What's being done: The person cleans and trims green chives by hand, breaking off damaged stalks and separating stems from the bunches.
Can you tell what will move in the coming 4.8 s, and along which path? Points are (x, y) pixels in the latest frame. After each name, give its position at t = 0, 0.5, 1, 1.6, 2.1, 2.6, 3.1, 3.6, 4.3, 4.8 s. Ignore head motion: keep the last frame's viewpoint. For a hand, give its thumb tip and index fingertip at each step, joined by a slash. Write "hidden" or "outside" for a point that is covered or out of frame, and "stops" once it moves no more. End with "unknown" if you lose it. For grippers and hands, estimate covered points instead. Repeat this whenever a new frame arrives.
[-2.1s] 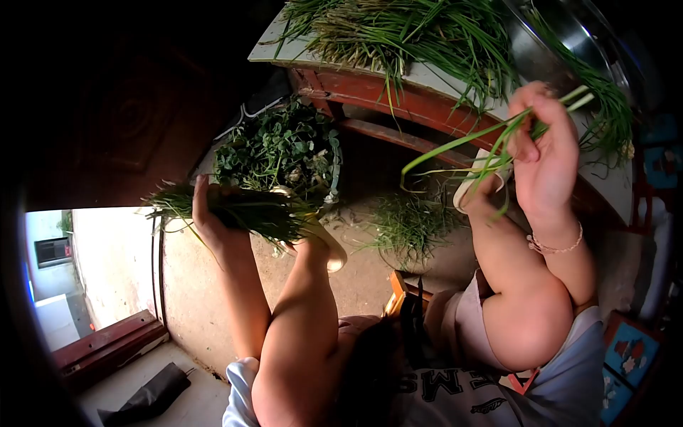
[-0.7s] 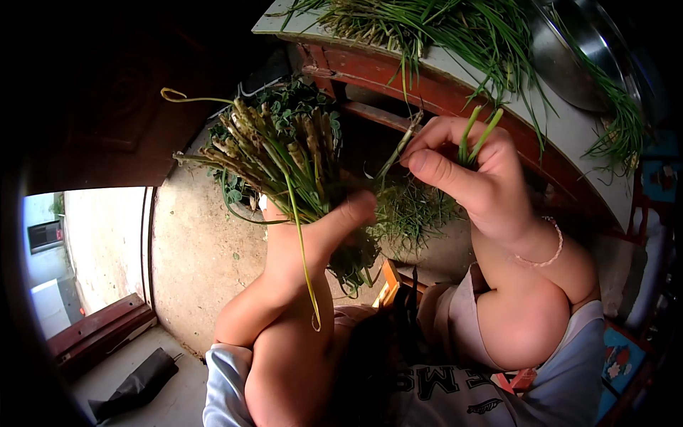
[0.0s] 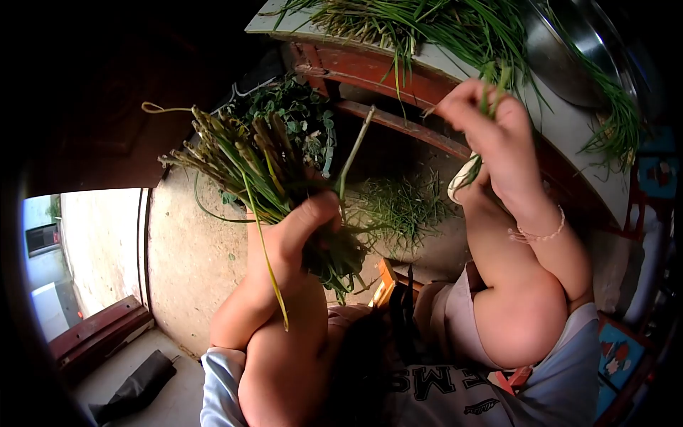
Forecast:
large bunch of untrimmed chives: (275, 190) (292, 198) (283, 190) (287, 195) (286, 191) (275, 194) (288, 194) (292, 196) (288, 193) (284, 197)
small bunch of cleaned chives: (486, 117) (421, 165) (406, 176) (406, 181) (424, 154) (427, 159) (397, 176) (392, 178) (415, 171) (447, 116)
left hand: (324, 198)/(324, 188) (346, 210)/(353, 211) (351, 203)/(337, 178) (356, 204)/(335, 181) (351, 213)/(332, 180) (328, 204)/(323, 182) (353, 214)/(339, 181) (349, 212)/(338, 181) (338, 201)/(338, 193) (334, 206)/(333, 190)
right hand: (443, 109)/(442, 110) (362, 194)/(374, 185) (355, 187)/(370, 185) (359, 194)/(365, 190) (379, 166)/(382, 167) (384, 182)/(388, 166) (357, 192)/(364, 192) (357, 188)/(360, 190) (362, 173)/(367, 158) (415, 93)/(418, 120)

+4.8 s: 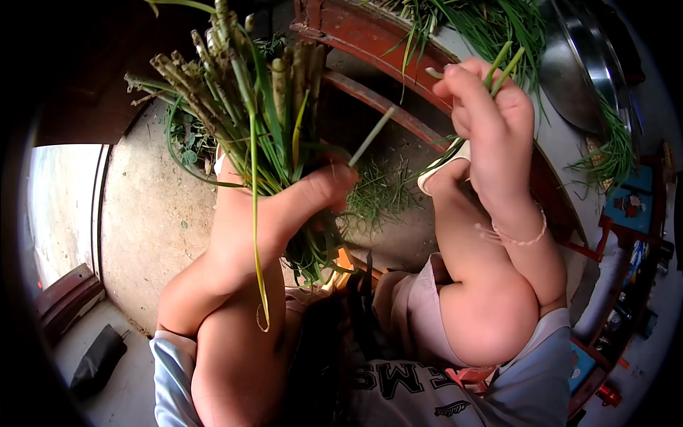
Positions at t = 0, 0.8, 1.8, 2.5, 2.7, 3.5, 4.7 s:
large bunch of untrimmed chives: (273, 155) (275, 151) (256, 137) (137, 162) (134, 174) (309, 135) (261, 122)
small bunch of cleaned chives: (482, 101) (440, 155) (469, 150) (432, 172) (411, 175) (406, 181) (422, 185)
left hand: (340, 174)/(334, 156) (354, 175)/(346, 159) (310, 131)/(313, 123) (66, 146)/(81, 138) (130, 139)/(139, 120) (367, 170)/(366, 128) (321, 135)/(314, 123)
right hand: (453, 68)/(448, 97) (371, 181)/(358, 155) (532, 84)/(482, 52) (443, 104)/(373, 88) (415, 113)/(354, 99) (402, 130)/(354, 119) (390, 155)/(376, 175)

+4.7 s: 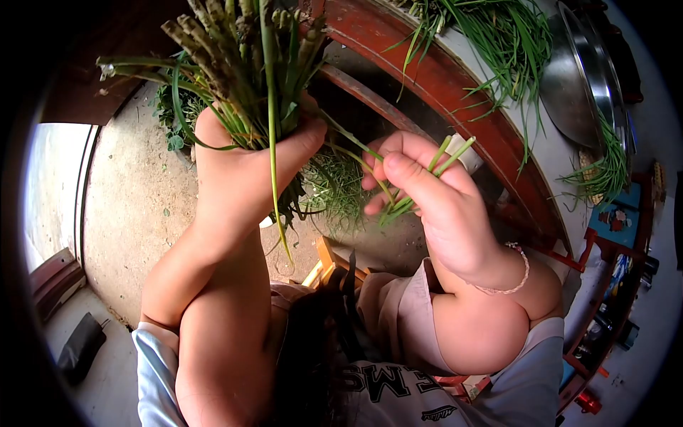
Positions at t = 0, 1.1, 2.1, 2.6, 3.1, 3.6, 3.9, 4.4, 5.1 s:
large bunch of untrimmed chives: (254, 107) (280, 110) (285, 105) (225, 73) (230, 99) (271, 122) (270, 124) (273, 122) (281, 134)
small bunch of cleaned chives: (422, 187) (431, 180) (429, 182) (443, 196) (466, 192) (441, 199) (443, 187) (442, 186) (436, 191)
left hand: (317, 126)/(312, 112) (304, 125)/(287, 64) (300, 132)/(311, 113) (257, 79)/(246, 75) (284, 100)/(278, 96) (340, 159)/(335, 117) (340, 159)/(336, 129) (348, 162)/(334, 129) (336, 175)/(323, 168)
right hand: (390, 153)/(373, 173) (394, 167)/(382, 173) (377, 163)/(372, 199) (392, 173)/(397, 213) (419, 166)/(415, 208) (390, 173)/(378, 204) (390, 162)/(376, 189) (391, 155)/(371, 185) (381, 180)/(380, 226)

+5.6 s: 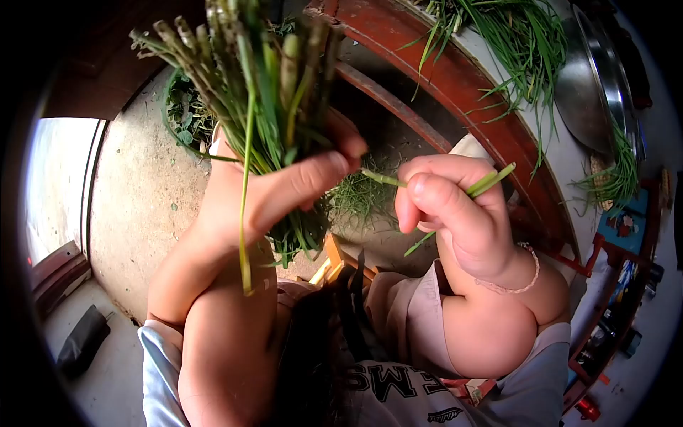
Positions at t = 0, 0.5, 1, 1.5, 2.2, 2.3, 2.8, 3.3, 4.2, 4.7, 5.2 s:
large bunch of untrimmed chives: (272, 128) (283, 142) (308, 154) (301, 149) (256, 144) (237, 137) (252, 156) (290, 144) (321, 172) (338, 179) (329, 163)
small bunch of cleaned chives: (467, 194) (457, 196) (451, 208) (456, 220) (474, 214) (479, 208) (469, 212) (461, 226) (419, 247) (411, 235) (406, 228)
left hand: (343, 158)/(332, 144) (355, 197)/(355, 187) (375, 206)/(376, 184) (372, 173)/(367, 187) (290, 143)/(287, 198) (220, 117)/(254, 164) (354, 213)/(347, 158) (357, 167)/(359, 156) (397, 226)/(390, 187) (396, 234)/(390, 186) (392, 202)/(388, 168)
right hand: (416, 182)/(413, 229) (413, 189)/(412, 248) (394, 209)/(391, 252) (392, 221)/(387, 256) (426, 214)/(421, 248) (424, 202)/(414, 237) (407, 218)/(391, 221) (397, 223)/(382, 225) (363, 267)/(350, 295) (371, 274)/(330, 227) (368, 253)/(350, 273)

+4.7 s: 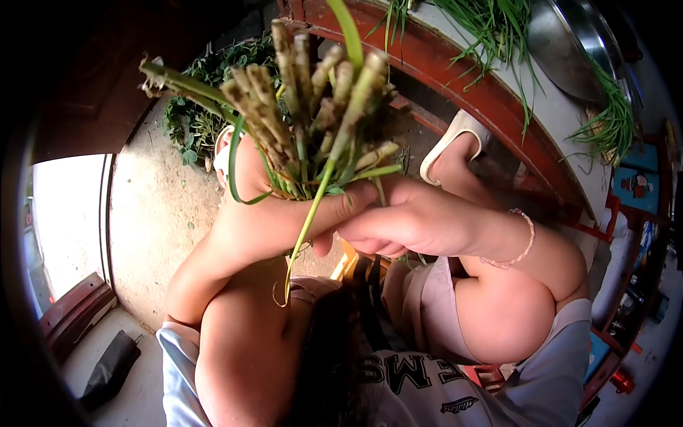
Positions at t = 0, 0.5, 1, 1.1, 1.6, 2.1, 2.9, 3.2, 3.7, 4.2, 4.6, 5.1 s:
large bunch of untrimmed chives: (304, 155) (293, 141) (292, 144) (289, 145) (303, 155) (298, 147) (272, 139) (277, 142) (305, 138) (359, 159) (368, 160) (348, 159)
small bunch of cleaned chives: (384, 197) (377, 191) (376, 182) (383, 221) (388, 238) (394, 216) (450, 138) (482, 143) (516, 193) (502, 196) (494, 196) (550, 189)
left hand: (365, 196)/(356, 154) (354, 166)/(348, 137) (354, 164)/(350, 153) (357, 167)/(352, 147) (364, 188)/(360, 155) (362, 165)/(359, 113) (307, 101)/(320, 107) (297, 98)/(313, 102) (321, 104)/(338, 102) (409, 165)/(417, 155) (413, 176)/(411, 176) (384, 137)/(377, 154)
right hand: (346, 236)/(310, 203) (341, 217)/(333, 242) (358, 191)/(335, 252) (367, 181)/(335, 254) (365, 182)/(325, 266) (363, 184)/(352, 267) (485, 41)/(421, 41) (531, 46)/(505, 19) (586, 68)/(595, 53) (556, 52)/(562, 38) (537, 43)/(539, 41) (632, 105)/(642, 94)

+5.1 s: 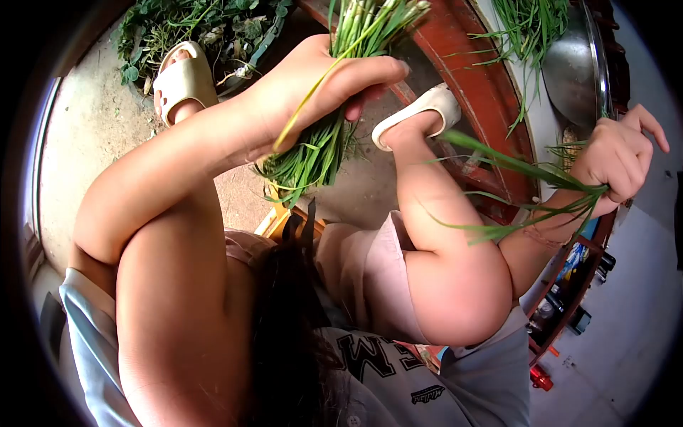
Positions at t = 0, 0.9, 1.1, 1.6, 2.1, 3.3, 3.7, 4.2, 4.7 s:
large bunch of untrimmed chives: (341, 85) (398, 153) (394, 156) (394, 146) (382, 121) (402, 107) (362, 81) (378, 70) (354, 50)
small bunch of cleaned chives: (555, 187) (546, 169) (544, 166) (536, 165) (531, 170) (529, 154) (531, 149) (512, 105) (521, 97)
left hand: (400, 72)/(380, 90) (413, 206)/(441, 189) (407, 201)/(442, 174) (422, 200)/(422, 190) (417, 154)/(426, 133) (434, 138)/(439, 139) (427, 110)/(423, 90) (438, 117)/(440, 105) (429, 72)/(434, 73)
right hand: (654, 153)/(661, 150) (632, 131)/(637, 135) (630, 129)/(633, 133) (627, 128)/(631, 135) (631, 120)/(636, 124) (621, 105)/(628, 115) (633, 125)/(631, 121) (448, 66)/(450, 69) (481, 55)/(469, 56)

